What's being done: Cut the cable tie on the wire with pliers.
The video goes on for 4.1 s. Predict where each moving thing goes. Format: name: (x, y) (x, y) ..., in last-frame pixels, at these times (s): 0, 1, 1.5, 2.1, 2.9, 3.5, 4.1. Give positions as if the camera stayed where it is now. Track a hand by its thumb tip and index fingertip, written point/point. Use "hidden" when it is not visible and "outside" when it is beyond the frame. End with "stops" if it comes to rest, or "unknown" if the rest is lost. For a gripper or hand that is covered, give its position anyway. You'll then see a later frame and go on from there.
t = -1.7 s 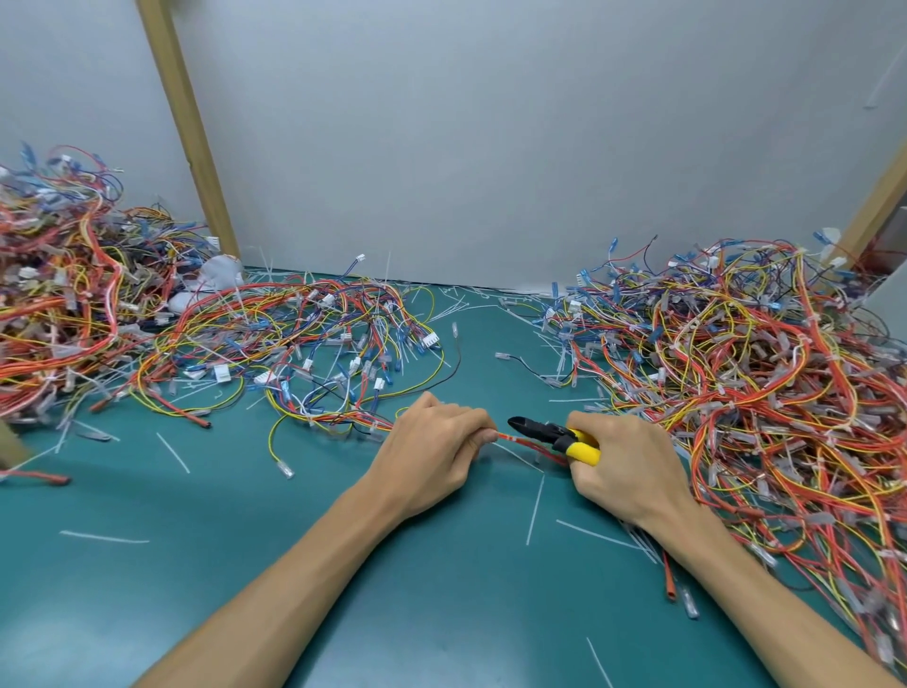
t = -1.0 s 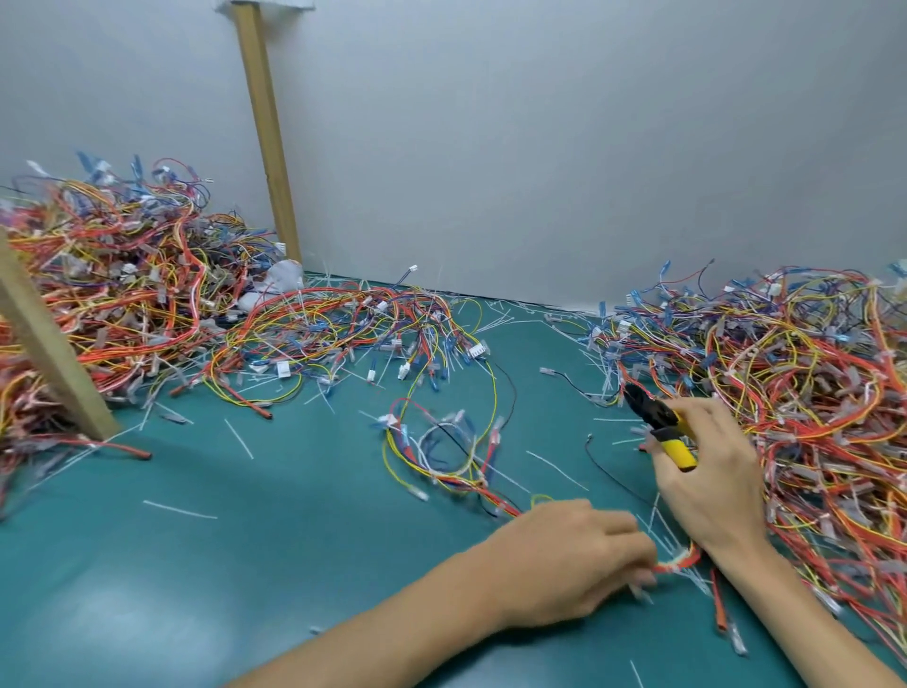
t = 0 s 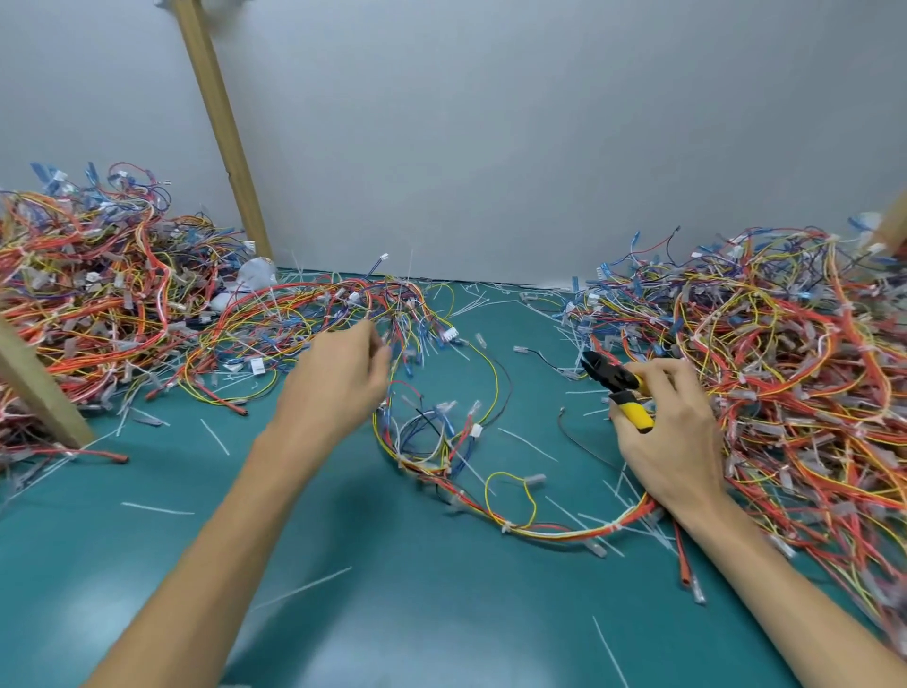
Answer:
yellow and black pliers: (628, 396) (635, 392) (643, 388) (513, 364) (507, 333) (547, 355) (547, 360)
multicolored wire harness: (475, 511) (498, 485) (549, 404) (473, 391) (540, 381) (574, 405) (579, 408)
left hand: (383, 346)/(375, 357) (528, 349)/(511, 354) (446, 308)/(461, 311) (366, 421)/(370, 422) (399, 431)/(409, 440) (455, 404)/(452, 385) (461, 388)/(457, 357)
right hand: (612, 409)/(625, 372) (622, 406)/(635, 369) (626, 401)/(647, 364) (479, 372)/(488, 385) (445, 335)/(485, 336) (478, 344)/(529, 359) (491, 331)/(534, 368)

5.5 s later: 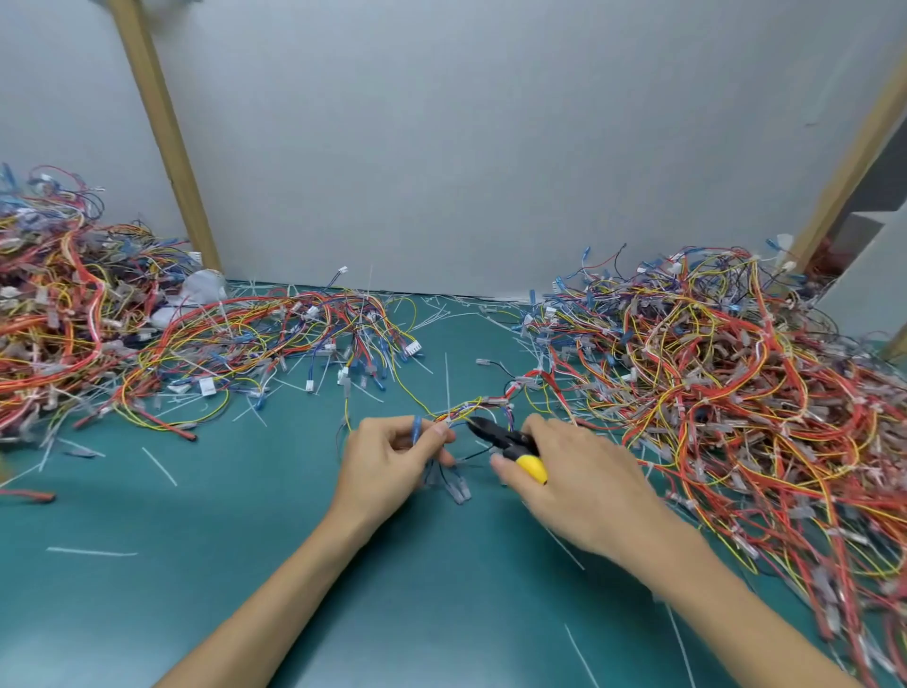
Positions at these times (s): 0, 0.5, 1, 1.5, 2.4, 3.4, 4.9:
yellow and black pliers: (523, 455) (507, 455) (508, 455) (505, 461) (509, 466) (515, 466) (485, 460)
multicolored wire harness: (536, 379) (524, 377) (530, 378) (526, 376) (531, 377) (528, 382) (513, 384)
left hand: (444, 422)/(451, 443) (443, 427)/(435, 463) (450, 427)/(430, 461) (457, 435)/(468, 448) (454, 443)/(460, 464) (430, 426)/(424, 436) (418, 441)/(417, 458)
right hand: (493, 456)/(531, 455) (476, 451)/(516, 453) (472, 448)/(515, 480) (473, 450)/(515, 478) (477, 463)/(512, 467) (487, 467)/(504, 444) (471, 471)/(494, 450)

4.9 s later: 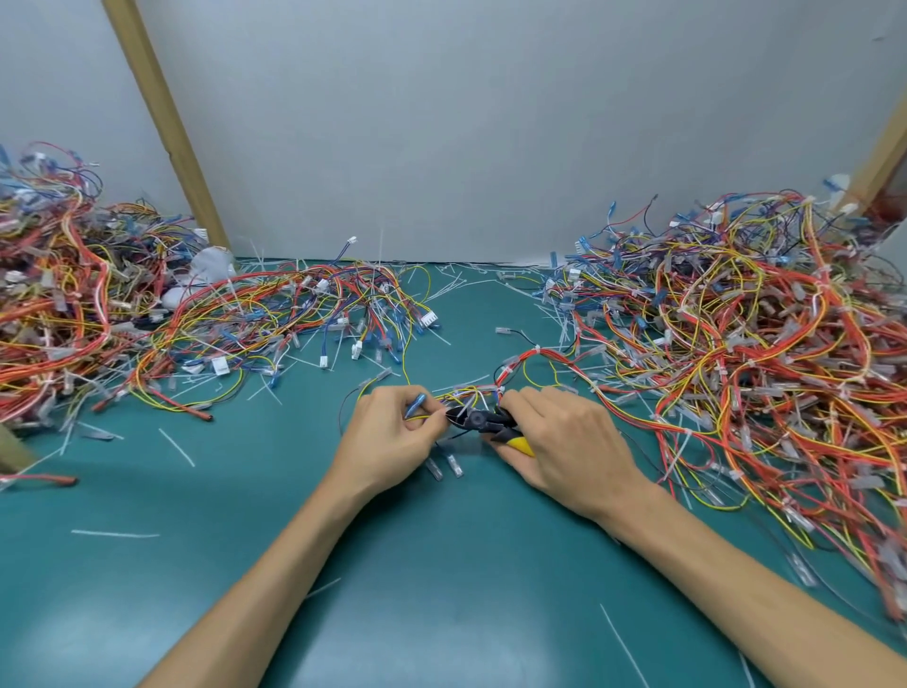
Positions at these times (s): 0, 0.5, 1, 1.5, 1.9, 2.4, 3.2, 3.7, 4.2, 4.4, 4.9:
left hand: (438, 415)/(437, 432) (448, 414)/(446, 428) (446, 407)/(443, 428) (452, 413)/(454, 425) (449, 412)/(454, 419) (451, 413)/(442, 430) stops

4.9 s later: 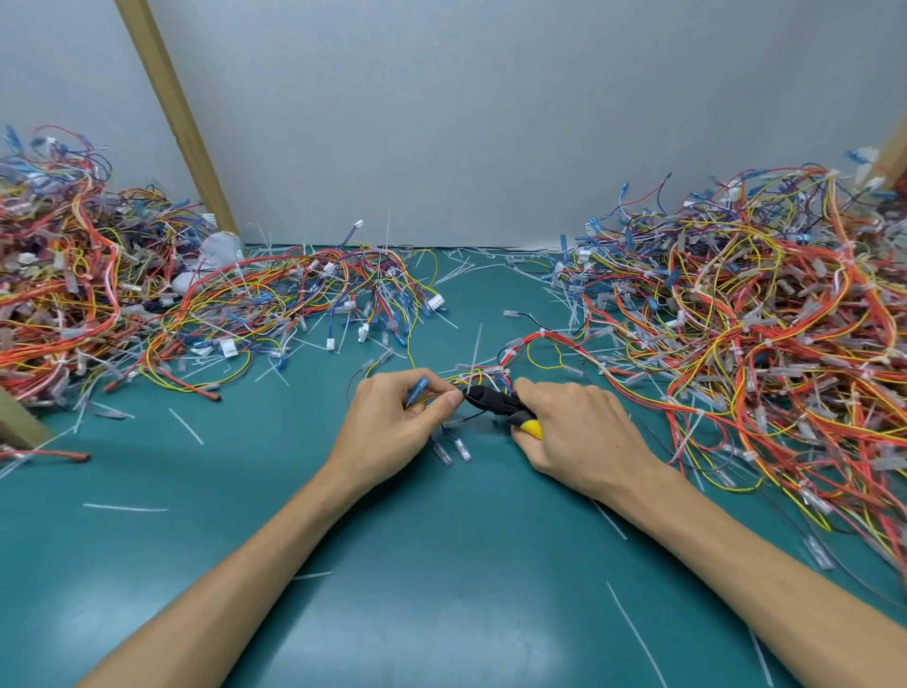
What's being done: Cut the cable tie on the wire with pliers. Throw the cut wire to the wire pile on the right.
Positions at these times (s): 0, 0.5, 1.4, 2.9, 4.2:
yellow and black pliers: (523, 416) (518, 471) (535, 474) stops
multicolored wire harness: (543, 333) (528, 337) (517, 341) (503, 278) (516, 307)
left hand: (456, 392)/(453, 408) (419, 360)/(420, 368) (423, 367)/(417, 373) (494, 387)/(537, 372) (507, 424)/(541, 406)
right hand: (508, 422)/(530, 410) (477, 500)/(501, 456) (520, 365)/(520, 366) (500, 152)/(493, 141) (568, 233)/(559, 168)

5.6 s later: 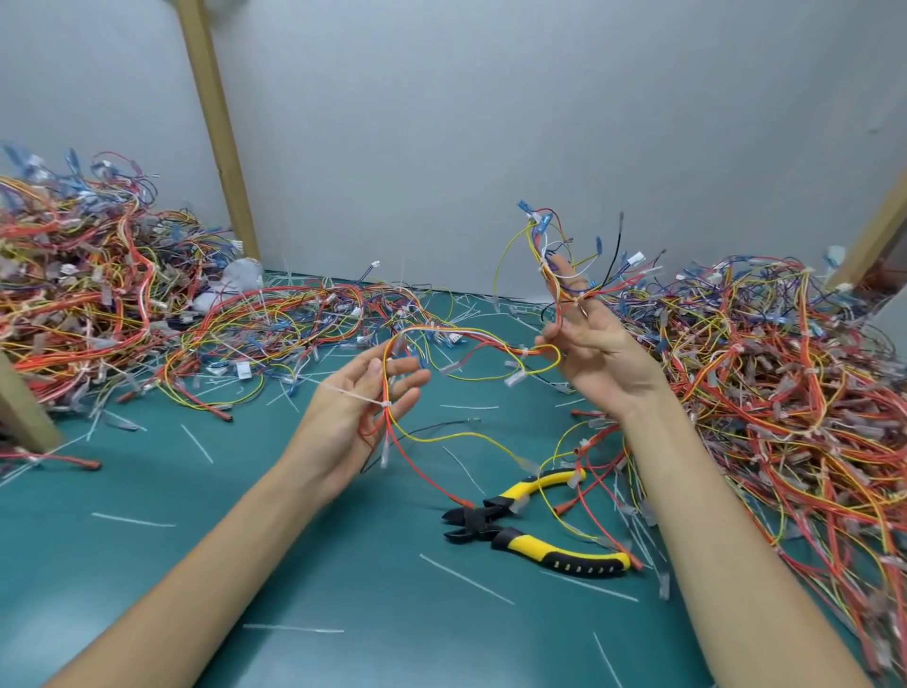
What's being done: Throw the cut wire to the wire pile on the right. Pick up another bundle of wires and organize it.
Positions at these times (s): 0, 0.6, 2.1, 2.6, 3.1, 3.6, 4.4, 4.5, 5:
multicolored wire harness: (475, 338) (470, 359) (531, 324) (830, 26) (774, 343) hidden hidden hidden hidden
small heap of tangled wires: (302, 331) (302, 331) (302, 331) (302, 331) (302, 331) (302, 331) (302, 331) (302, 331) (331, 340)
left hand: (383, 361)/(404, 345) (385, 366)/(408, 355) (437, 399)/(458, 398) (468, 433)/(489, 415) (482, 453)/(496, 443) (471, 460)/(493, 450) (268, 304)/(269, 273) (268, 299)/(259, 266) (305, 310)/(288, 310)
right hand: (552, 328)/(540, 275) (544, 355)/(512, 290) (598, 268)/(614, 240) (835, 116)/(835, 12) (717, 334)/(724, 296) (530, 405)/(517, 379) (481, 450)/(459, 428) (491, 442)/(469, 425) (495, 442)/(474, 427)

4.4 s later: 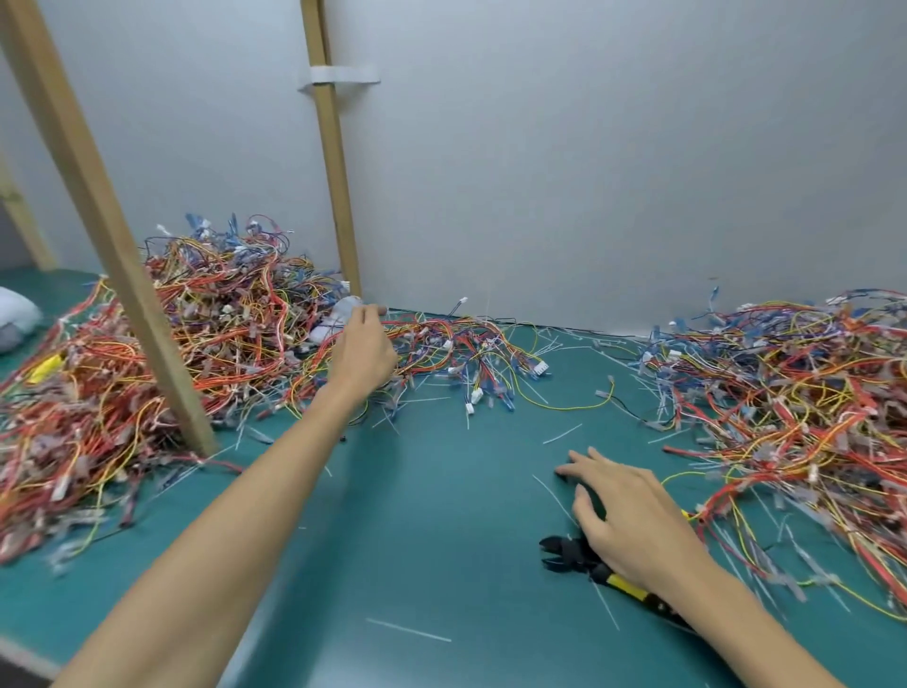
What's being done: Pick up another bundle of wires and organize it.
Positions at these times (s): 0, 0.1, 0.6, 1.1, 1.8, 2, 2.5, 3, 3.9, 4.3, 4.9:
multicolored wire harness: hidden hidden (412, 340) (455, 217) (485, 155) (579, 259) (660, 428) (730, 499) (651, 456) (563, 501) (588, 500)
small heap of tangled wires: (418, 357) (418, 357) (430, 371) (415, 386) (424, 390) (424, 390) (424, 390) (439, 405) (402, 388) stops
left hand: (377, 338)/(378, 311) (375, 334)/(367, 305) (404, 343)/(389, 342) (437, 216)/(431, 234) (448, 103)/(473, 115) (572, 269)/(576, 279) (581, 503)/(627, 452) (475, 460)/(468, 429) (518, 386)/(540, 385) (582, 411)/(598, 428) (590, 444)/(574, 391)
right hand: (575, 483)/(552, 460) (585, 475)/(561, 457) (588, 476)/(566, 460) (587, 475)/(567, 459) (588, 475)/(568, 456) (584, 461)/(566, 458) (638, 432)/(598, 446) (739, 399)/(727, 413) (625, 430)/(601, 442) (548, 558)/(544, 583) (554, 539)/(537, 501)

